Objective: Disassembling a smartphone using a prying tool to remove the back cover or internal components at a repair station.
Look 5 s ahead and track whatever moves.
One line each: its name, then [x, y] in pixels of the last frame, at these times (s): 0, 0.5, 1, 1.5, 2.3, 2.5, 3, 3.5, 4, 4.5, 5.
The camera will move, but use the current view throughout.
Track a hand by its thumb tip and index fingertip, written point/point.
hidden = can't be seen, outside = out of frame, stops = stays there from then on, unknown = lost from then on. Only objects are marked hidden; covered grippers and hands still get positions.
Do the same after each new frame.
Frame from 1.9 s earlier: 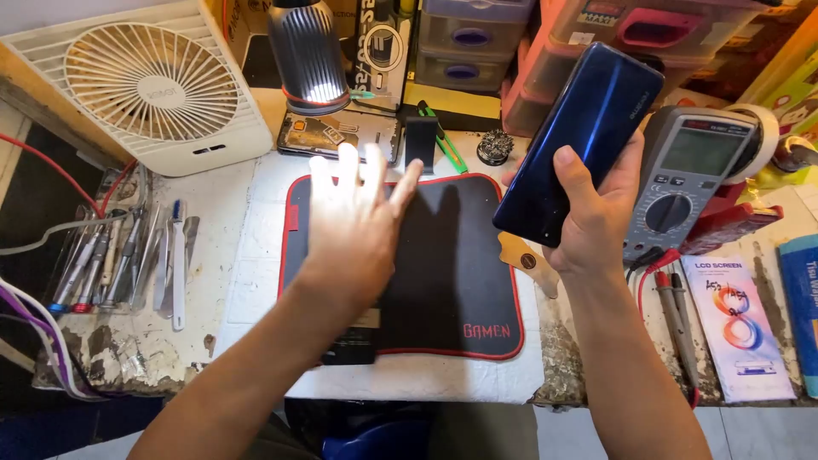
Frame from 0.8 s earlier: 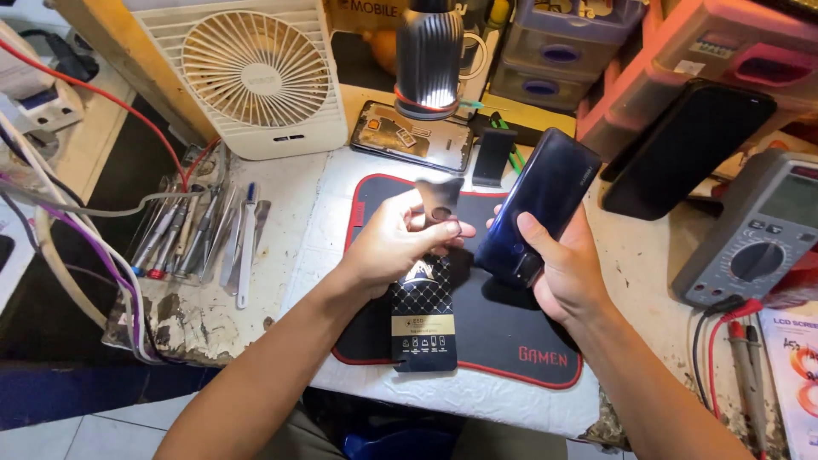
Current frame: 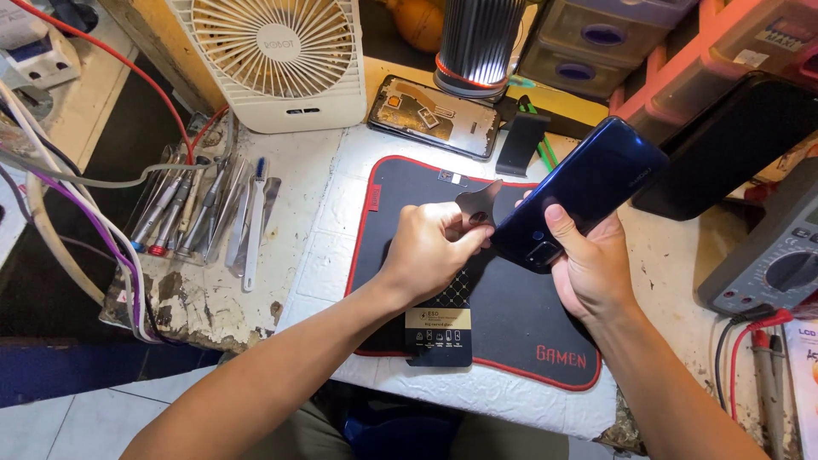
blue smartphone: [579, 194] [588, 203] [591, 204] [591, 194] [596, 202] [592, 198] [586, 198] [588, 195] [597, 195] [590, 202] [583, 200]
flat metal prying tool: [478, 213] [500, 228] [500, 218] [491, 212] [519, 236] [503, 222] [491, 217] [490, 215] [499, 224] [513, 228] [494, 217]
left hand: [485, 230]/[494, 222] [492, 229]/[479, 256] [498, 229]/[502, 234] [496, 226]/[503, 230] [496, 229]/[485, 258] [495, 227]/[495, 247] [497, 234]/[504, 237] [496, 230]/[502, 240] [499, 227]/[494, 250] [499, 228]/[495, 260] [501, 229]/[508, 239]
right hand: [553, 206]/[569, 180] [543, 211]/[567, 186] [557, 209]/[577, 189] [558, 205]/[582, 181] [547, 211]/[571, 191] [556, 207]/[579, 184] [557, 209]/[578, 187] [560, 206]/[579, 183] [562, 208]/[590, 182] [557, 207]/[576, 191] [558, 208]/[575, 183]

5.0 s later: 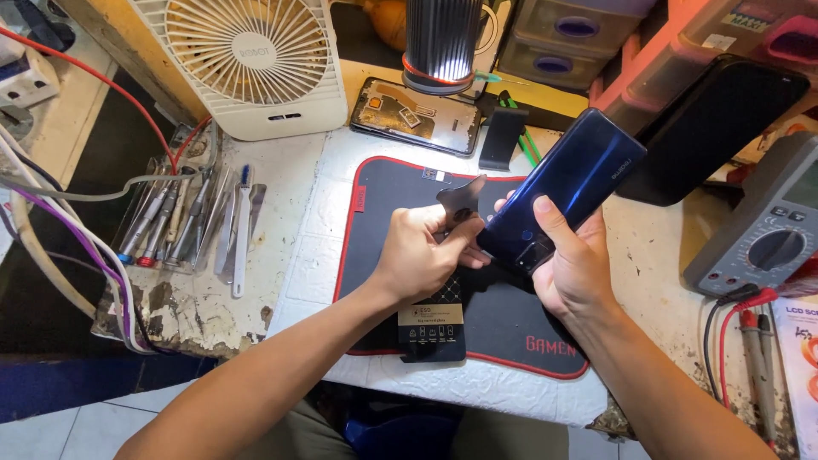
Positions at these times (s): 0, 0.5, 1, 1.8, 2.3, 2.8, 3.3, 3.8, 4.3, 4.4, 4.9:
blue smartphone: [560, 190] [560, 191] [559, 188] [587, 178] [583, 178] [579, 181] [573, 190] [563, 193] [558, 191] stops
left hand: [481, 223]/[489, 232] [476, 226]/[484, 236] [480, 219]/[486, 236] [470, 206]/[479, 198] [474, 211]/[462, 248] [470, 213]/[465, 243] [464, 218]/[469, 243] [469, 216]/[464, 237] [469, 222]/[475, 226] [469, 220]/[471, 235] [470, 211]/[467, 241]
right hand: [536, 200]/[552, 174] [535, 201]/[553, 173] [539, 195]/[549, 172] [558, 195]/[575, 174] [555, 195]/[572, 171] [547, 194]/[563, 173] [540, 198]/[551, 177] [536, 201]/[542, 180] [535, 201]/[542, 182] [534, 203]/[541, 180] [538, 198]/[547, 175]

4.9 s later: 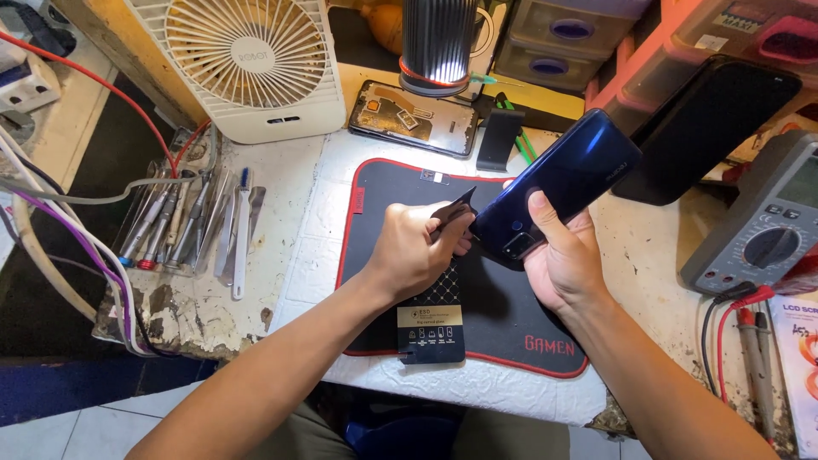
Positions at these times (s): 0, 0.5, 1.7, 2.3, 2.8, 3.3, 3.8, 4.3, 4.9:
blue smartphone: [553, 188] [552, 188] [544, 190] [540, 189] [536, 192] [530, 194] [525, 201] stops
flat metal prying tool: [451, 215] [452, 213] [458, 209] [459, 209] [453, 201] [459, 198] [461, 201] [464, 202] [467, 214]
left hand: [467, 211]/[464, 241] [464, 220]/[463, 242] [473, 215]/[455, 245] [474, 212]/[447, 245] [474, 206]/[453, 238] [472, 215]/[464, 246] [471, 208]/[450, 242] [477, 220]/[466, 256] [479, 233]/[470, 264]
right hand: [534, 197]/[543, 175] [527, 200]/[536, 182] [524, 201]/[531, 179] [518, 202]/[526, 177] [513, 204]/[526, 176] [512, 207]/[525, 175] [498, 207]/[513, 177] [509, 208]/[516, 188] [511, 201]/[510, 188]

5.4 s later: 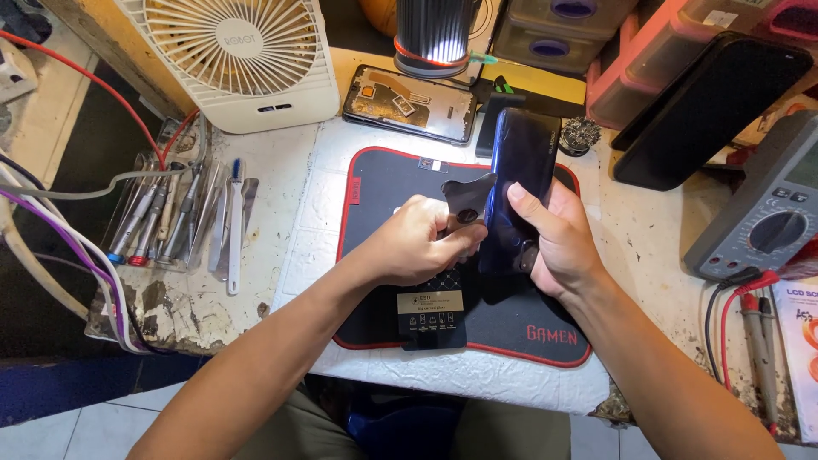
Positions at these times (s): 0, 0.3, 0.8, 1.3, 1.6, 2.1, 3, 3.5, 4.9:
blue smartphone: [520, 192] [522, 192] [514, 195] [512, 201] [512, 200] [514, 199] [519, 193] [508, 204] [532, 194]
flat metal prying tool: [467, 210] [466, 212] [463, 205] [470, 219] [469, 221] [469, 222] [468, 226] [476, 238] [464, 221]
left hand: [483, 230]/[468, 260] [484, 231]/[471, 263] [479, 219]/[456, 273] [485, 228]/[473, 264] [485, 232]/[473, 269] [492, 233]/[480, 270] [490, 224]/[481, 262] [487, 238]/[468, 272] [482, 221]/[453, 262]
right hand: [508, 186]/[504, 174] [513, 184]/[510, 177] [510, 179]/[510, 174] [505, 181]/[506, 179] [509, 179]/[508, 181] [515, 173]/[512, 178] [519, 166]/[521, 170] [509, 180]/[507, 182] [496, 206]/[538, 174]

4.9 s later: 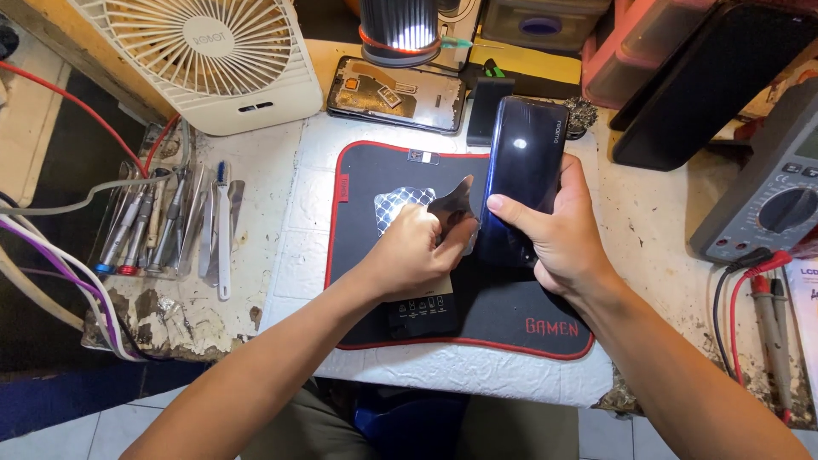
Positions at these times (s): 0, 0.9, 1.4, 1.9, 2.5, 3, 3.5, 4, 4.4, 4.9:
blue smartphone: [523, 181] [516, 187] [516, 186] [507, 192] [501, 200] [513, 193] [512, 196] [508, 196] [509, 198] [485, 224]
flat metal prying tool: [454, 213] [460, 220] [455, 216] [457, 212] [461, 216] [458, 208] [462, 217] [467, 228] [457, 208] [423, 178]
left hand: [472, 212]/[444, 256] [486, 216]/[455, 259] [476, 225]/[441, 267] [475, 224]/[452, 284] [476, 233]/[457, 285] [464, 202]/[457, 247] [465, 223]/[451, 259] [468, 229]/[445, 260] [463, 206]/[446, 242] [435, 179]/[433, 231]
right hand: [485, 196]/[529, 160] [484, 195]/[523, 164] [484, 193]/[519, 164] [490, 199]/[502, 174] [489, 201]/[487, 179] [487, 195]/[511, 171] [489, 194]/[512, 177] [488, 187]/[509, 173] [484, 194]/[509, 182] [453, 225]/[483, 196]

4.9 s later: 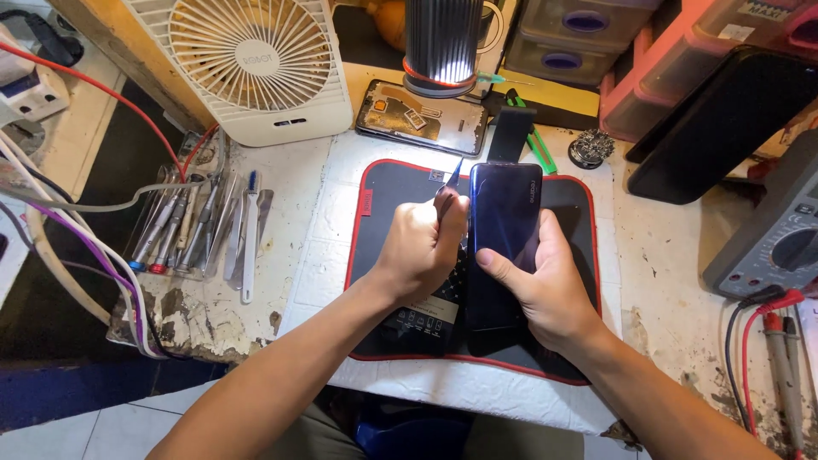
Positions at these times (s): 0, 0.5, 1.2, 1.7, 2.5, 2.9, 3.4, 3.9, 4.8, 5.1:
blue smartphone: [504, 245] [505, 259] [517, 291] [526, 281] [523, 285] [516, 292] [512, 293] [510, 301] [505, 302] [499, 303]
flat metal prying tool: [447, 198] [435, 192] [459, 213] [463, 220] [460, 215] [464, 213] [458, 203] [461, 205] [461, 210] [461, 214]
left hand: [459, 200]/[453, 250] [455, 195]/[446, 244] [472, 218]/[457, 259] [479, 237]/[462, 278] [481, 237]/[464, 286] [474, 220]/[472, 264] [473, 219]/[448, 263] [474, 216]/[466, 265] [470, 212]/[458, 262] [467, 209]/[460, 255]
right hand: [473, 244]/[503, 219] [480, 254]/[500, 226] [505, 230]/[516, 206] [524, 218]/[534, 194] [524, 222]/[532, 200] [518, 228]/[531, 208] [505, 229]/[519, 207] [504, 234]/[516, 214] [502, 234]/[515, 217] [494, 236]/[507, 220]

